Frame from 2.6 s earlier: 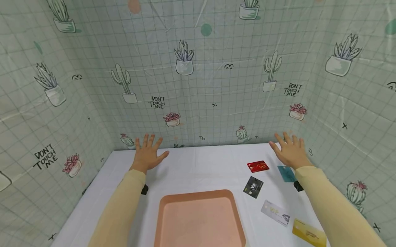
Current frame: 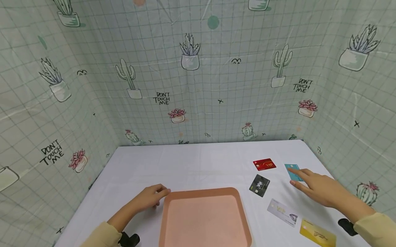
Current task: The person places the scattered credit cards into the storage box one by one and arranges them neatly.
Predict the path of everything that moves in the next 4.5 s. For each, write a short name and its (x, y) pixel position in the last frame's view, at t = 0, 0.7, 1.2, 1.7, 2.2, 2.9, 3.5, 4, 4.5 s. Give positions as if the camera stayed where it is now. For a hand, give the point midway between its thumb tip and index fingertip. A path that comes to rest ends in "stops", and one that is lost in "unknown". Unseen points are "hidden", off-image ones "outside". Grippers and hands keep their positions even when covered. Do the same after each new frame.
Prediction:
gold credit card: (318, 233) (318, 233) (318, 233) (316, 232) (317, 229) (316, 223) (307, 217) (298, 213) (292, 212)
left hand: (172, 190) (169, 203) (168, 206) (170, 202) stops
right hand: (289, 175) (304, 208) (308, 225) (309, 227) (310, 219) (311, 209) (303, 202) (294, 199) (288, 198)

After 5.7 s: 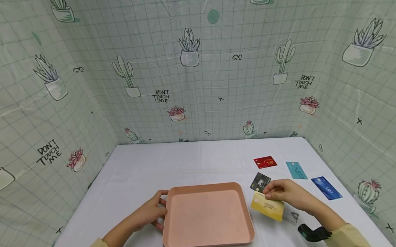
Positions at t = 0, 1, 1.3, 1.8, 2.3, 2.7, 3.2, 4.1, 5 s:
gold credit card: (268, 207) (243, 204) (235, 204) (222, 208) (208, 212) (200, 218) (192, 224) (183, 235) (183, 237)
right hand: (264, 194) (240, 192) (232, 192) (221, 196) (207, 199) (199, 204) (191, 211) (183, 222) (182, 226)

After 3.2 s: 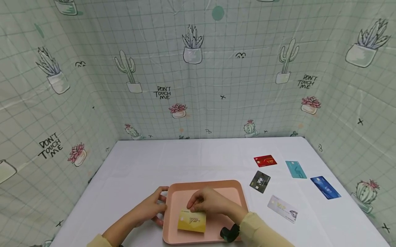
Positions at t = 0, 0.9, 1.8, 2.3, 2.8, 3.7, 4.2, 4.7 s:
gold credit card: (192, 221) (183, 232) stops
right hand: (192, 208) (183, 218) (182, 223) (182, 223) (182, 221) (185, 217) (190, 212) (198, 207)

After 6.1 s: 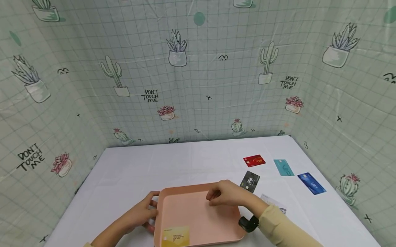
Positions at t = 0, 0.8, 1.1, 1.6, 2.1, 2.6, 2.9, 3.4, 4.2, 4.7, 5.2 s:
right hand: (210, 201) (221, 197) (224, 196) (235, 193) (248, 193) (257, 194) (263, 195) (272, 198) (272, 205) stops

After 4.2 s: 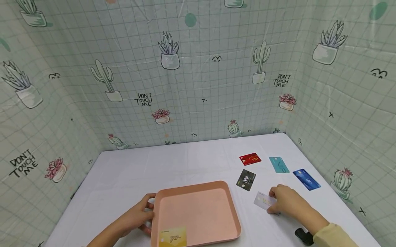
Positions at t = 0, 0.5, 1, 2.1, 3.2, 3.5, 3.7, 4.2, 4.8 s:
silver VIP card: (267, 202) (266, 204) (265, 203) (250, 186) (219, 185) (213, 191) (209, 196) (203, 201) (198, 207)
right hand: (269, 203) (268, 203) (268, 203) (252, 187) (224, 189) (217, 194) (213, 197) (207, 201) (202, 207)

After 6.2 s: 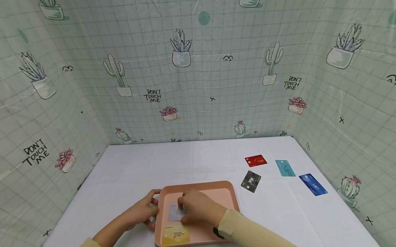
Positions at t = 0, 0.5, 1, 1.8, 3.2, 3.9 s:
right hand: (184, 214) (180, 216) (179, 215) (180, 215) (200, 185) (228, 172)

